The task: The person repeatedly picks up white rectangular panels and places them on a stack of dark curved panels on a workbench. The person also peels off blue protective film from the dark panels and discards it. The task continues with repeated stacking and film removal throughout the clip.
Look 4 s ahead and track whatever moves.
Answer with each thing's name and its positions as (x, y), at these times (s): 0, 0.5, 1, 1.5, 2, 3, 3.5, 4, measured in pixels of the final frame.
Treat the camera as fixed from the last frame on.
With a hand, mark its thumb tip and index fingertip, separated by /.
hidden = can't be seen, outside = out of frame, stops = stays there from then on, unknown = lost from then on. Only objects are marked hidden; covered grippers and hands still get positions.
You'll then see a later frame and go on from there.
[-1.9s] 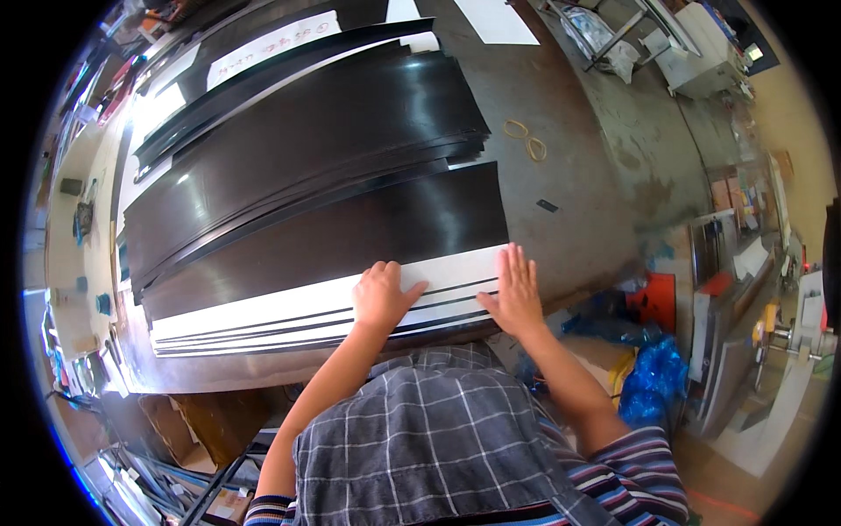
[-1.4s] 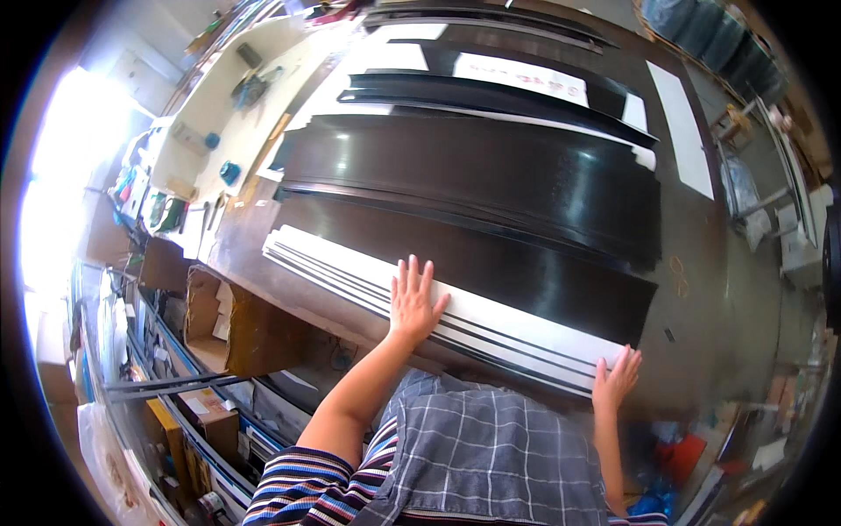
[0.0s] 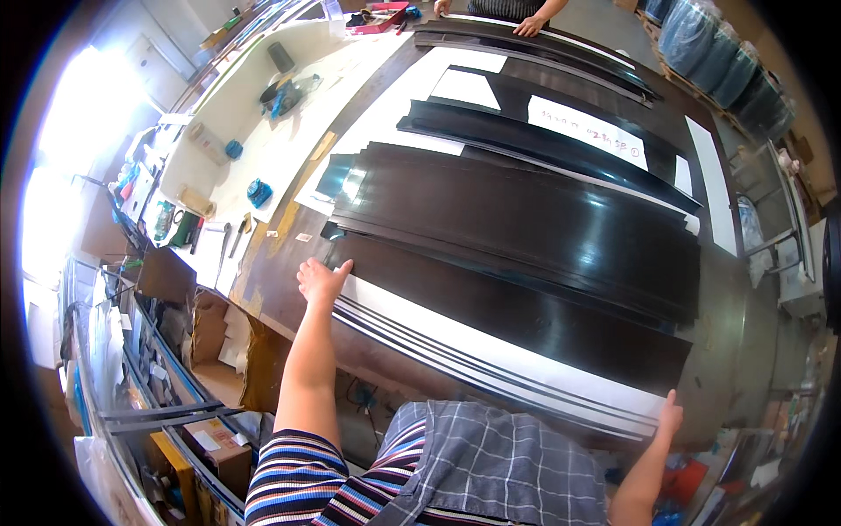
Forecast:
stack of dark panels with white edges: (493, 335) (499, 331) (509, 344) (505, 351) (502, 361) (500, 402) (468, 352) (497, 349)
left hand: (350, 266)/(315, 265) (339, 261)/(317, 262) (382, 267)/(378, 241) (468, 317)/(474, 298) (468, 342)/(467, 329) (449, 388)/(444, 378) (381, 295)/(378, 279) (315, 282)/(299, 279)
right hand: (672, 391)/(673, 409) (661, 389)/(662, 403) (639, 354)/(652, 339) (585, 346)/(592, 333) (584, 366)/(585, 357) (608, 423)/(605, 420) (641, 368)/(659, 359) (647, 400)/(648, 414)

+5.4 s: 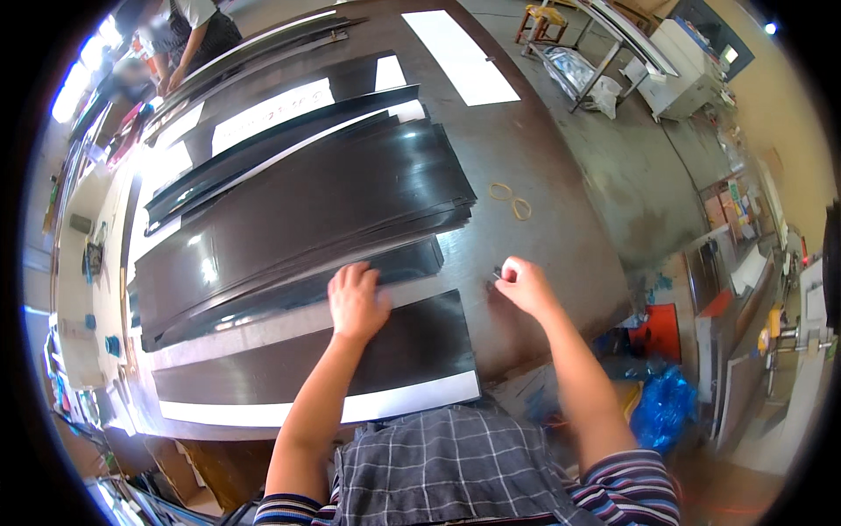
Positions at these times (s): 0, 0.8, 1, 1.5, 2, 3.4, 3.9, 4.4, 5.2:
small black scraper: (499, 274) (434, 266) (433, 262) (449, 267) hidden (446, 278) hidden hidden (445, 287)
bunch of narrow dark strips: (282, 295) (281, 307) (279, 307) (283, 309) (283, 315) (285, 321) (286, 325) (285, 327) (291, 331)
left hand: (377, 291)/(375, 271) (441, 299)/(434, 273) (440, 299)/(433, 275) (422, 289)/(411, 287) (418, 307)/(429, 281) (417, 296)/(430, 272) (422, 308)/(433, 277) (423, 308)/(434, 283) (418, 306)/(428, 274)
right hand: (501, 280)/(508, 278) (439, 277)/(444, 278) (439, 263)/(443, 264) (449, 266)/(446, 269) (437, 277)/(440, 277) (447, 279)/(444, 279) (442, 275)/(443, 273) (440, 273)/(441, 273) (451, 286)/(446, 282)

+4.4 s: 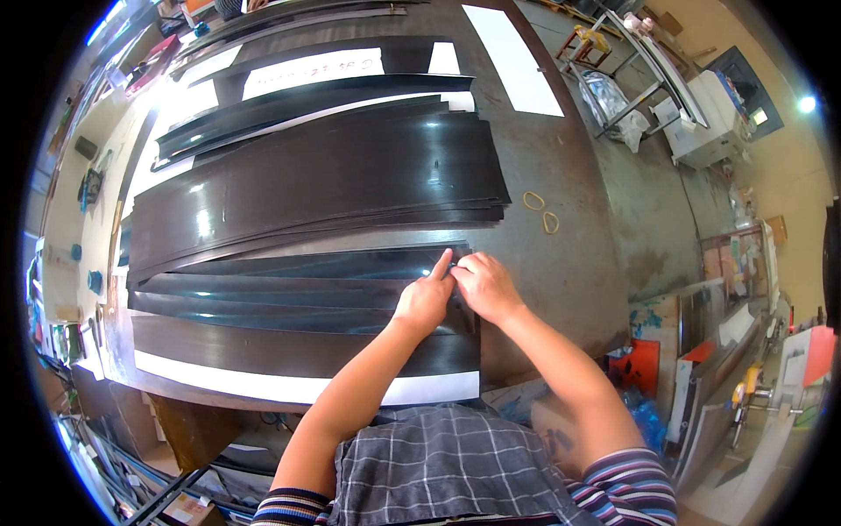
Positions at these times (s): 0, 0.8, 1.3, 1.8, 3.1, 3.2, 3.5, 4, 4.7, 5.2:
small black scraper: hidden (467, 283) hidden hidden hidden hidden (466, 255) (473, 290) (479, 286) (483, 282)
left hand: (437, 300)/(452, 276) (431, 297)/(448, 266) (436, 305)/(451, 279) (434, 306)/(448, 283) (438, 308)/(451, 280) (438, 308)/(451, 281) (441, 302)/(449, 284) (436, 302)/(449, 273) (439, 309)/(450, 285) (439, 308)/(442, 291)
right hand: (463, 268)/(464, 268) (471, 283)/(466, 278) (465, 262)/(467, 262) (464, 268)/(466, 267) (461, 268)/(465, 270) (460, 272)/(464, 274) (472, 262)/(468, 255) (477, 287)/(473, 284) (465, 281)/(465, 277) (480, 287)/(476, 281)

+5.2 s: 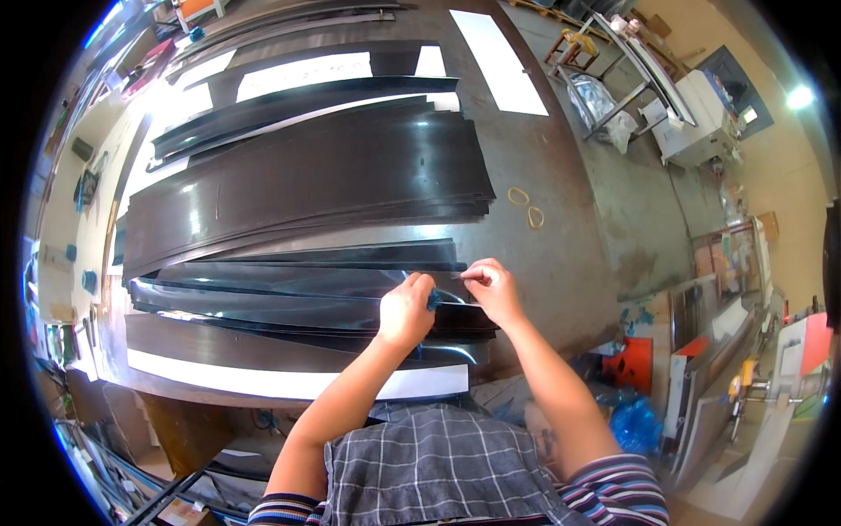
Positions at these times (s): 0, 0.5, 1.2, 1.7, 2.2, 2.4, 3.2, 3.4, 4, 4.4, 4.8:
small black scraper: (470, 276) (465, 278) (484, 276) (460, 271) (456, 273) (465, 280) (516, 270) stops
bunch of narrow dark strips: (280, 300) (281, 300) (290, 297) (282, 296) (283, 301) (285, 302) (283, 313) (280, 314) (257, 312) (241, 309) (248, 304)
blue protective film: (431, 301) (418, 294) (398, 284) (395, 269) (389, 274) (397, 297) (398, 303) (361, 323) (142, 350) (142, 313) (99, 345)
left hand: (427, 302)/(430, 285) (430, 311)/(448, 278) (411, 285)/(418, 263) (415, 302)/(438, 279) (413, 304)/(432, 280) (411, 309)/(425, 294) (404, 324)/(410, 320) (333, 324)/(335, 323) (96, 356)/(99, 355) (86, 355)/(89, 348) (82, 360)/(86, 349)
right hand: (468, 282)/(464, 276) (464, 283)/(459, 278) (487, 275)/(480, 270) (460, 273)/(458, 269) (461, 275)/(458, 272) (467, 283)/(463, 279) (415, 319)/(439, 283) (400, 326)/(427, 288) (335, 339)/(357, 288) (269, 336)/(280, 286) (280, 332)/(291, 288)

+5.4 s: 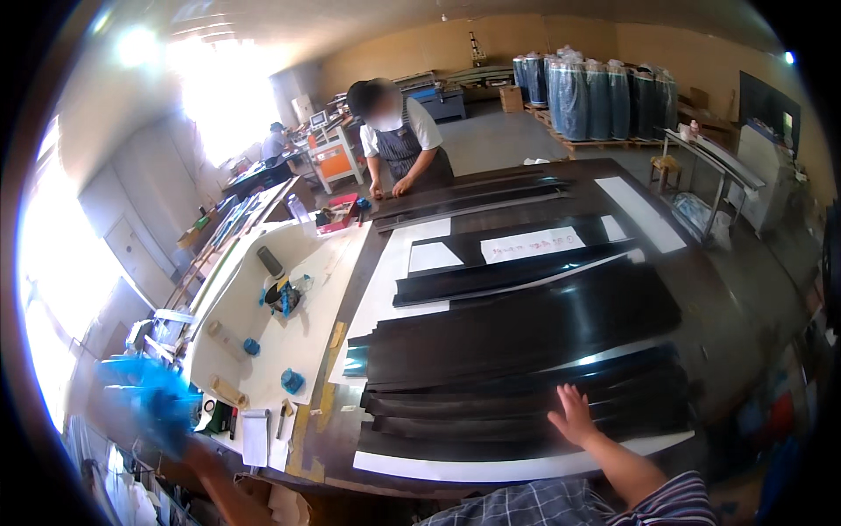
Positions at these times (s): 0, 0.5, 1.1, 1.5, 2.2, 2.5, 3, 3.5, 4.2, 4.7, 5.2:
bunch of narrow dark strips: (513, 414) (579, 411) (579, 411) (579, 411) (545, 417) (544, 427) (545, 431) (543, 428) (541, 413) (543, 419) (551, 335)
stack of blue-filmed dark strips: (519, 379) (519, 379) (519, 379) (519, 379) (519, 379) (519, 379) (519, 379) (519, 379) (519, 379) (519, 379) (548, 406)
blue protective film: (155, 397) (564, 472) hidden hidden hidden hidden hidden hidden hidden hidden hidden
left hand: (191, 388)/(193, 381) (554, 455)/(566, 450) unknown
right hand: (545, 416)/(558, 389) (583, 429)/(561, 414) unknown

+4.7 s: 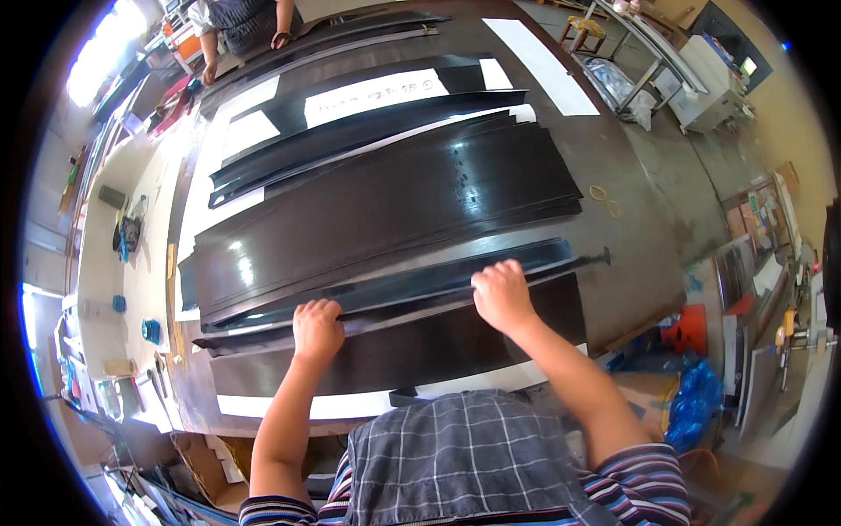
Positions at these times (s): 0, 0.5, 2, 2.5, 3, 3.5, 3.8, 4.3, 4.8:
small black scraper: (607, 254) (607, 254) (557, 244) (555, 246) (552, 248) (546, 227) (549, 232) (554, 241) (559, 249)
bunch of narrow dark strips: (394, 314) (397, 205) stops
stack of blue-filmed dark strips: (388, 288) (424, 281) (403, 275) (397, 276) (398, 279) (398, 278) (394, 281) (393, 286) (398, 288)
left hand: (332, 316)/(335, 312) (411, 297)/(423, 273) (545, 282)/(539, 255) (545, 279)/(539, 254) (535, 278)/(535, 259) (527, 276)/(527, 269) (526, 276)/(531, 253) (524, 277)/(529, 255) (519, 260)/(523, 250)
right hand: (480, 284)/(482, 286) (545, 251)/(555, 238) (555, 254)/(559, 250) (545, 244)/(547, 245) (553, 249)/(551, 247) (545, 228)/(539, 228) (541, 234)/(538, 230) (543, 250)/(544, 249) (555, 254)/(551, 251)

